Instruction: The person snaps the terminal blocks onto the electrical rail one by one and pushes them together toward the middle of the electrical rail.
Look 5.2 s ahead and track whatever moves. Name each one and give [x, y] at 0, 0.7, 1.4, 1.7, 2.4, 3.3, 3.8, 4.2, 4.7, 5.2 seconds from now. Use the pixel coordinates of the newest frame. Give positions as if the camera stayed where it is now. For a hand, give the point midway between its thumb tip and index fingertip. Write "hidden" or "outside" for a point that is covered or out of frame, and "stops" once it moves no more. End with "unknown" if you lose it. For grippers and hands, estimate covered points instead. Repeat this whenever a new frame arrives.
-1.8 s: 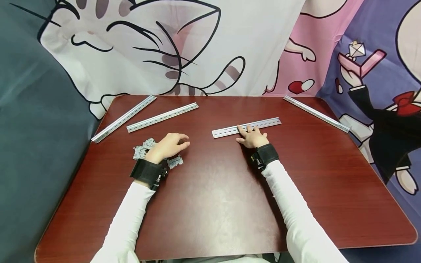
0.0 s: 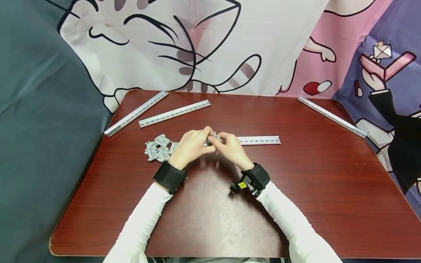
gray terminal block: [213, 139] [208, 136] [205, 140] stops
gray terminal block: hidden hidden hidden hidden hidden hidden [183, 139] [200, 131] [211, 132] [214, 141]
left hand: [207, 141] [204, 135] [192, 149] [193, 155] [194, 156] [173, 145] [181, 140] [200, 130] [203, 123] [198, 150]
right hand: [206, 141] [204, 133] [202, 135] [201, 140] [199, 142] [200, 139] [203, 140] [201, 138] [207, 133] [211, 142]

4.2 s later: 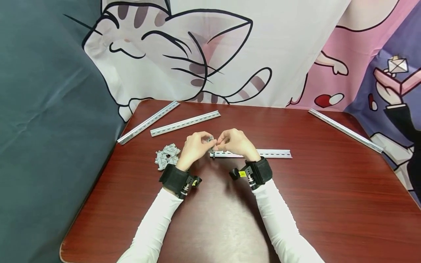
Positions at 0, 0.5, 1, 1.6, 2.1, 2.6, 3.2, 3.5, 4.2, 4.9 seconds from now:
gray terminal block: [210, 141] [221, 142] [224, 151] stops
gray terminal block: [185, 157] [185, 157] [185, 157] [185, 157] [185, 157] [185, 157] [186, 157] [187, 157] [191, 156] [204, 142]
left hand: [210, 139] [213, 133] [207, 159] [207, 161] [206, 160] [207, 161] [188, 152] [184, 154] [184, 150] [195, 134]
right hand: [211, 147] [216, 143] [220, 151] [215, 151] [216, 151] [215, 151] [216, 152] [219, 150] [222, 149] [210, 148]

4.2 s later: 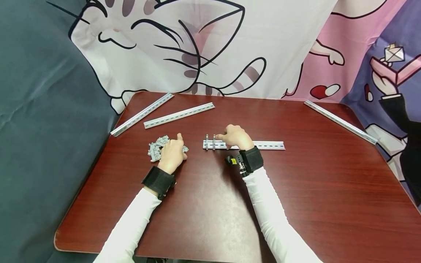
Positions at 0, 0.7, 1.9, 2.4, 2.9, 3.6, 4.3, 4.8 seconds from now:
gray terminal block: [184, 149] [196, 135] [249, 137] [264, 141] stops
left hand: [176, 143] [186, 127] [200, 153] stops
right hand: [214, 142] [202, 141] [245, 140] [261, 142] [264, 142] [263, 141] stops

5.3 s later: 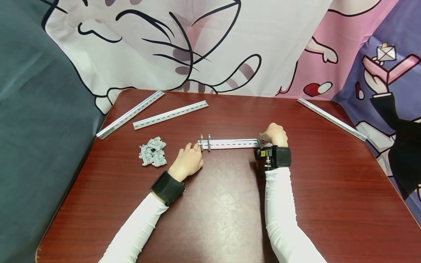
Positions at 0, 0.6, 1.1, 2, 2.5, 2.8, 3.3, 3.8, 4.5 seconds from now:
gray terminal block: [209, 142] [209, 142] [209, 142] [211, 141] [216, 141] [219, 141] [229, 141] [237, 141] [242, 142]
gray terminal block: [260, 141] [251, 141] [246, 142] stops
right hand: [258, 140] [247, 142] [241, 135] [205, 145] [211, 144] [214, 143] [223, 143] [234, 141] [238, 141]

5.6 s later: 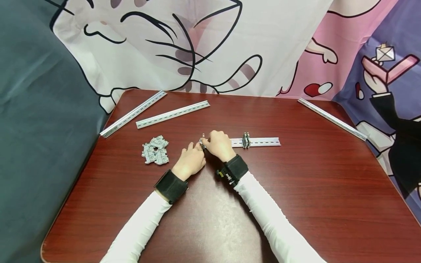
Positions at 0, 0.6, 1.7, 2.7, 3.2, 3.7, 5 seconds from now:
gray terminal block: [203, 141] [204, 141] [209, 141] [218, 140] [223, 140] [228, 140] [232, 140]
right hand: [201, 143] [197, 145] [205, 145] [213, 144] [218, 143] [223, 142] [228, 140]

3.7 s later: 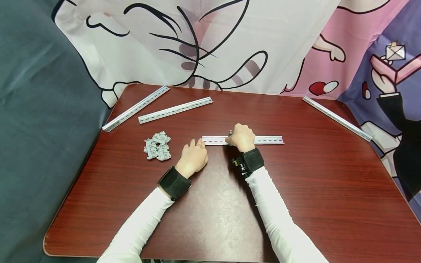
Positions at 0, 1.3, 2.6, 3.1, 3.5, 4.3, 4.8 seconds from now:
slotted metal DIN rail: [243, 140] [243, 140] [243, 140] [243, 140] [243, 141] [247, 137] [255, 128]
gray terminal block: [231, 137] [235, 138] [245, 139] [246, 140] [246, 139] [250, 135] [258, 127]
gray terminal block: [248, 139] [248, 139] [248, 139] [248, 139] [249, 140] [252, 135] [260, 127]
gray terminal block: [251, 139] [251, 139] [251, 139] [251, 139] [251, 140] [255, 136] [261, 128]
left hand: [200, 149] [200, 149] [200, 149] [200, 149] [198, 145] [191, 162] [185, 166]
right hand: [225, 139] [231, 137] [241, 135] [243, 131] [244, 134] [247, 131] [256, 122]

